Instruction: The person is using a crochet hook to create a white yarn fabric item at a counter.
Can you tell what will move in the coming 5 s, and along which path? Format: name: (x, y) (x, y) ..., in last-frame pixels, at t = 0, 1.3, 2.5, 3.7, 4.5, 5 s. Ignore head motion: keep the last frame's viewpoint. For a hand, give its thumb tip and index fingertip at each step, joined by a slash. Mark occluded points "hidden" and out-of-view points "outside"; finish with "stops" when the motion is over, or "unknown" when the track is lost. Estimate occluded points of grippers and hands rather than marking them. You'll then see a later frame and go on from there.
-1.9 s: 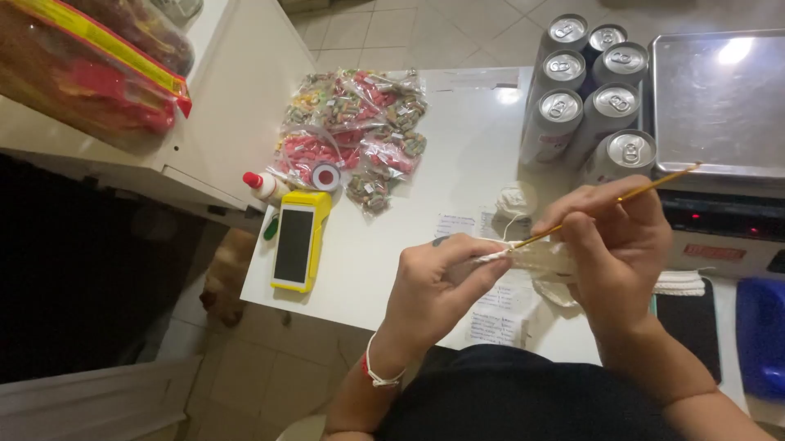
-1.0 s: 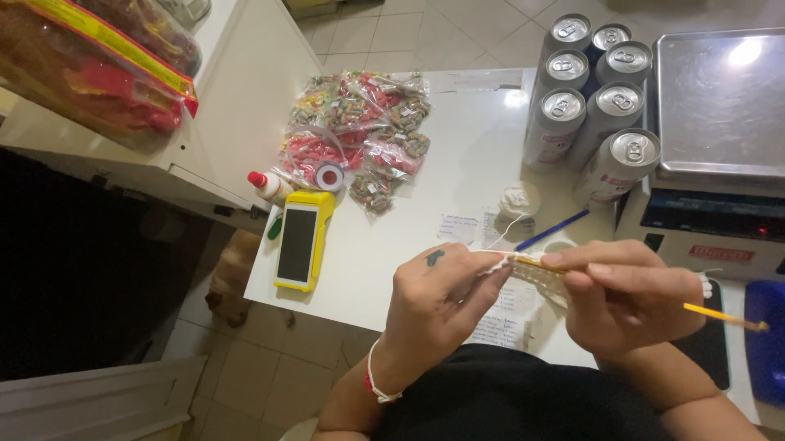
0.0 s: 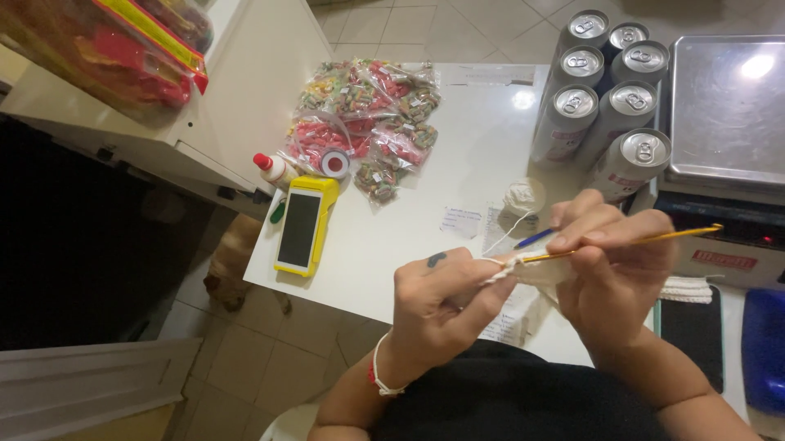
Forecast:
gold crochet hook: (617, 244) (608, 320) (611, 271) (576, 232) (549, 234) (570, 232)
white crocheted fabric piece: (530, 269) (522, 272) (512, 301) (505, 306) (522, 280) (525, 283)
left hand: (510, 278)/(505, 275) (503, 281)/(495, 274) (509, 286)/(509, 281) (506, 298)/(512, 297) (505, 292)/(499, 256) (503, 291)/(509, 282)
right hand: (587, 253)/(599, 247) (578, 307)/(616, 319) (576, 252)/(602, 263) (550, 235)/(571, 218) (535, 248)/(529, 243) (537, 248)/(543, 242)

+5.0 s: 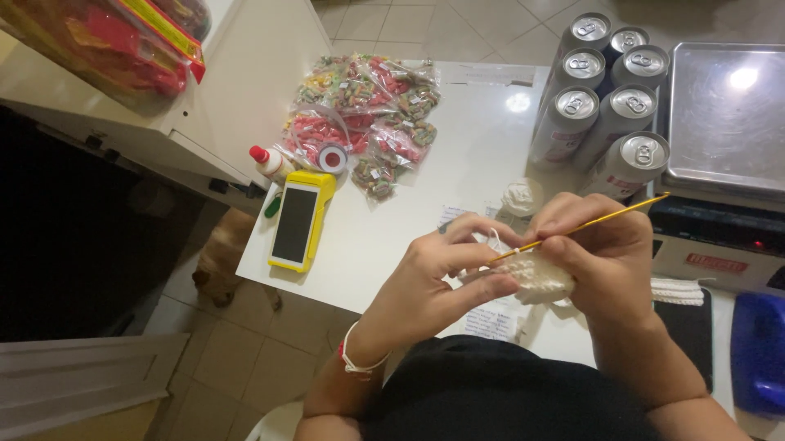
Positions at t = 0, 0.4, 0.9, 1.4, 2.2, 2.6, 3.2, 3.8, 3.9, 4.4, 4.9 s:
gold crochet hook: (580, 227) (627, 233) (656, 294) (570, 332) (629, 244) (612, 296) (622, 252) (597, 222) (578, 219) (554, 228) (558, 227)
white crocheted fabric piece: (534, 277) (550, 277) (549, 287) (544, 274) (540, 285) (544, 269) (541, 281) (509, 305) (514, 297) (522, 260) (535, 260)
left hand: (513, 284)/(517, 276) (514, 285)/(516, 271) (521, 287)/(516, 275) (523, 274)/(512, 269) (514, 281)/(527, 272) (521, 256)/(510, 248) (518, 277)/(534, 260) (504, 289)/(502, 304) (506, 284)/(511, 294) (508, 263)/(517, 248) (512, 300)/(495, 221)
right hand: (546, 242)/(551, 237) (580, 239)/(612, 235) (591, 277)/(643, 279) (538, 298)/(543, 305) (605, 246)/(640, 235) (587, 287)/(624, 303) (595, 249)/(623, 253) (592, 226)/(597, 220) (580, 213)/(585, 217) (546, 223)/(544, 238) (543, 223)/(540, 244)

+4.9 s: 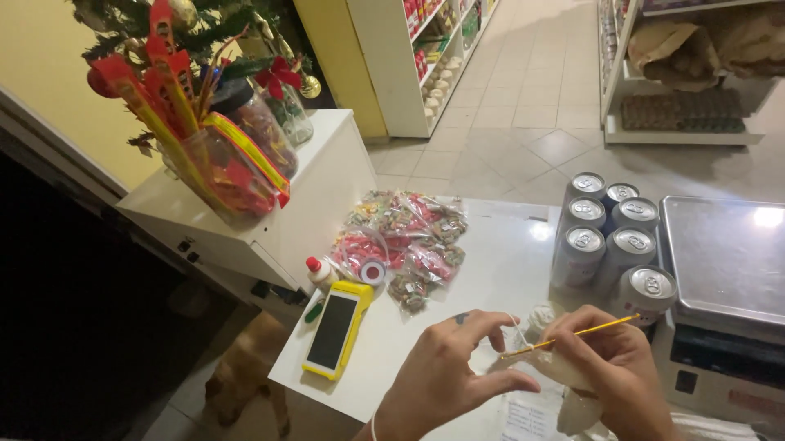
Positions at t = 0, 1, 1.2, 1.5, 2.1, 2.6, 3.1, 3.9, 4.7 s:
gold crochet hook: (570, 336) (567, 337) (559, 348) (562, 343) (576, 335) (595, 327) (631, 374) (622, 331) (613, 386)
white crocheted fabric piece: (554, 365) (555, 371) (551, 377) (548, 374) (548, 361) (560, 361) (561, 362) (569, 351) (567, 360)
left hand: (533, 392)/(515, 324) (535, 385)/(542, 388) (534, 387)/(542, 401) (529, 380)/(531, 396) (519, 367)/(522, 347) (527, 356)/(537, 353) (527, 350)/(528, 331) (527, 352)/(537, 332) (531, 326)/(525, 325)
right hand: (557, 332)/(558, 351) (549, 338)/(551, 348) (546, 344)/(549, 356) (544, 344)/(544, 355) (553, 333)/(553, 339) (586, 318)/(592, 332) (593, 357)/(619, 362) (611, 320)/(631, 327) (573, 377)/(594, 394)

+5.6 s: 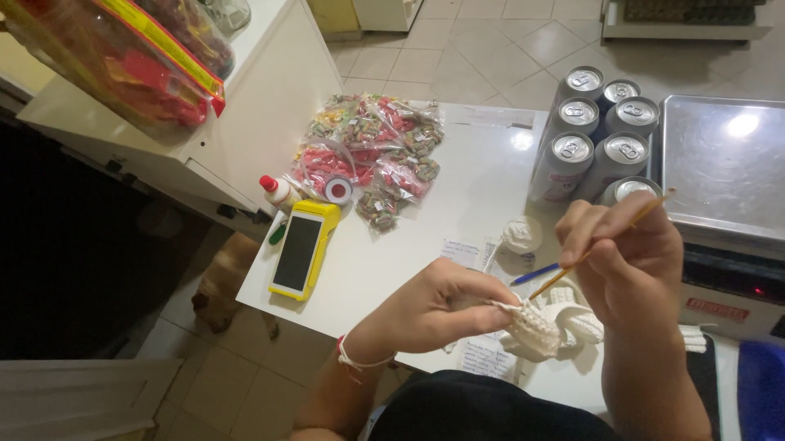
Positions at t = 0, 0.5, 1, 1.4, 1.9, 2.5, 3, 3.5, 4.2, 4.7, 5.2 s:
gold crochet hook: (599, 247) (554, 239) (601, 251) (600, 314) (576, 273) (580, 258) (567, 302) (608, 259) (543, 252) (593, 257) (621, 328)
white crocheted fabric piece: (532, 328) (528, 306) (526, 291) (525, 292) (530, 285) (526, 288) (526, 296) (524, 306) (519, 295) (549, 303) (547, 305)
left hand: (509, 318)/(526, 312) (506, 297)/(516, 299) (505, 285)/(516, 276) (503, 274)/(505, 262) (510, 286)/(516, 267) (505, 282)/(512, 271) (504, 281)/(517, 252) (500, 296)/(504, 302) (508, 292)/(501, 297) (511, 300)/(508, 281) (519, 293)/(505, 279)
right hand: (600, 247)/(602, 240) (555, 229)/(563, 235) (590, 242)/(612, 245) (569, 301)/(606, 318) (564, 281)/(582, 276) (580, 258)/(593, 257) (547, 305)/(544, 308) (605, 263)/(618, 253) (549, 243)/(553, 250) (589, 255)/(585, 258) (583, 312)/(625, 314)

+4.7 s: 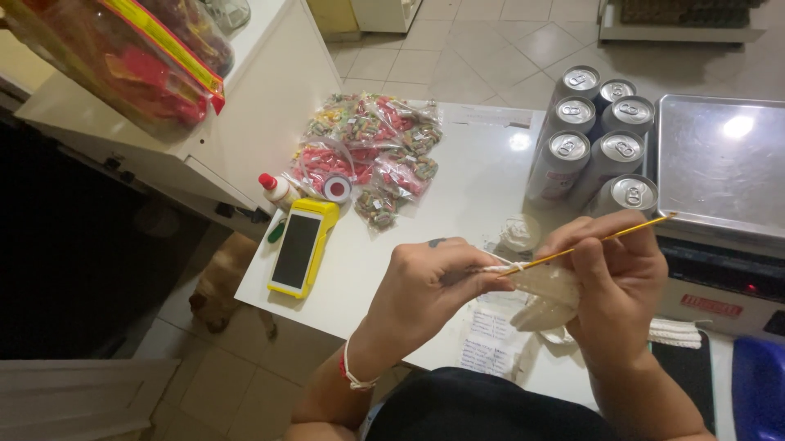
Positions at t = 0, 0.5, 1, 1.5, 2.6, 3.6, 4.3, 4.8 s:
gold crochet hook: (589, 245) (617, 313) (584, 284) (624, 262) (592, 285) (554, 251) (617, 261) (611, 319)
white crocheted fabric piece: (546, 290) (544, 292) (547, 302) (549, 297) (543, 306) (515, 324) (553, 297) (544, 288)
left hand: (508, 288)/(506, 270) (516, 280)/(503, 267) (528, 305)/(534, 277) (511, 287)/(519, 276) (516, 289)/(529, 248) (505, 312)/(513, 317) (519, 292)/(516, 277) (515, 270)/(501, 266)
right hand: (585, 243)/(582, 247) (579, 298)/(620, 300) (571, 294)/(596, 290) (625, 258)/(641, 255) (568, 293)/(591, 291) (558, 233)/(567, 239) (611, 250)/(615, 258) (581, 304)/(604, 302)

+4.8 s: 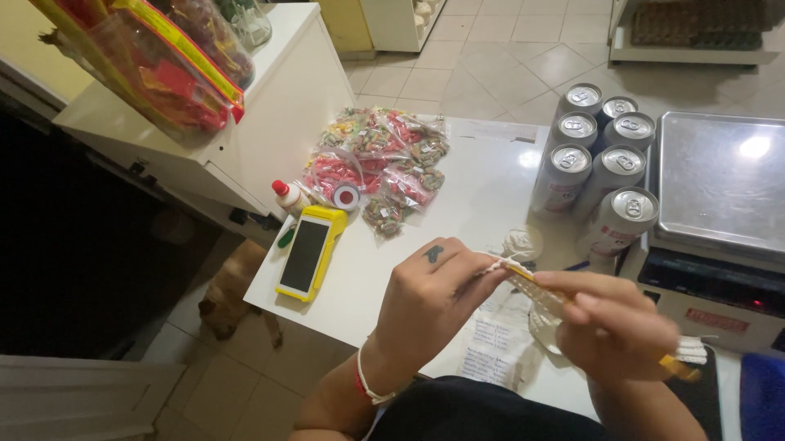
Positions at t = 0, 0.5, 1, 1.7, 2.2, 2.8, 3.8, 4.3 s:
gold crochet hook: (599, 321) (595, 282) (587, 252) (550, 319) (607, 265) (546, 250) (617, 317) (583, 292)
white crocheted fabric piece: (535, 290) (552, 301) (532, 305) (523, 303) (520, 315) (513, 300) (536, 301) (538, 307)
left hand: (508, 272)/(495, 268) (526, 303)/(527, 291) (512, 294)/(515, 281) (515, 272)/(517, 259) (500, 303)/(504, 305) (507, 299)/(478, 312) (511, 291)/(495, 279) (509, 303)/(520, 274)
right hand: (571, 307)/(592, 304) (590, 274)/(606, 278) (596, 243)/(600, 244) (536, 312)/(549, 319) (609, 267)/(612, 259) (555, 237)/(562, 250) (592, 296)/(620, 301) (582, 294)/(610, 287)

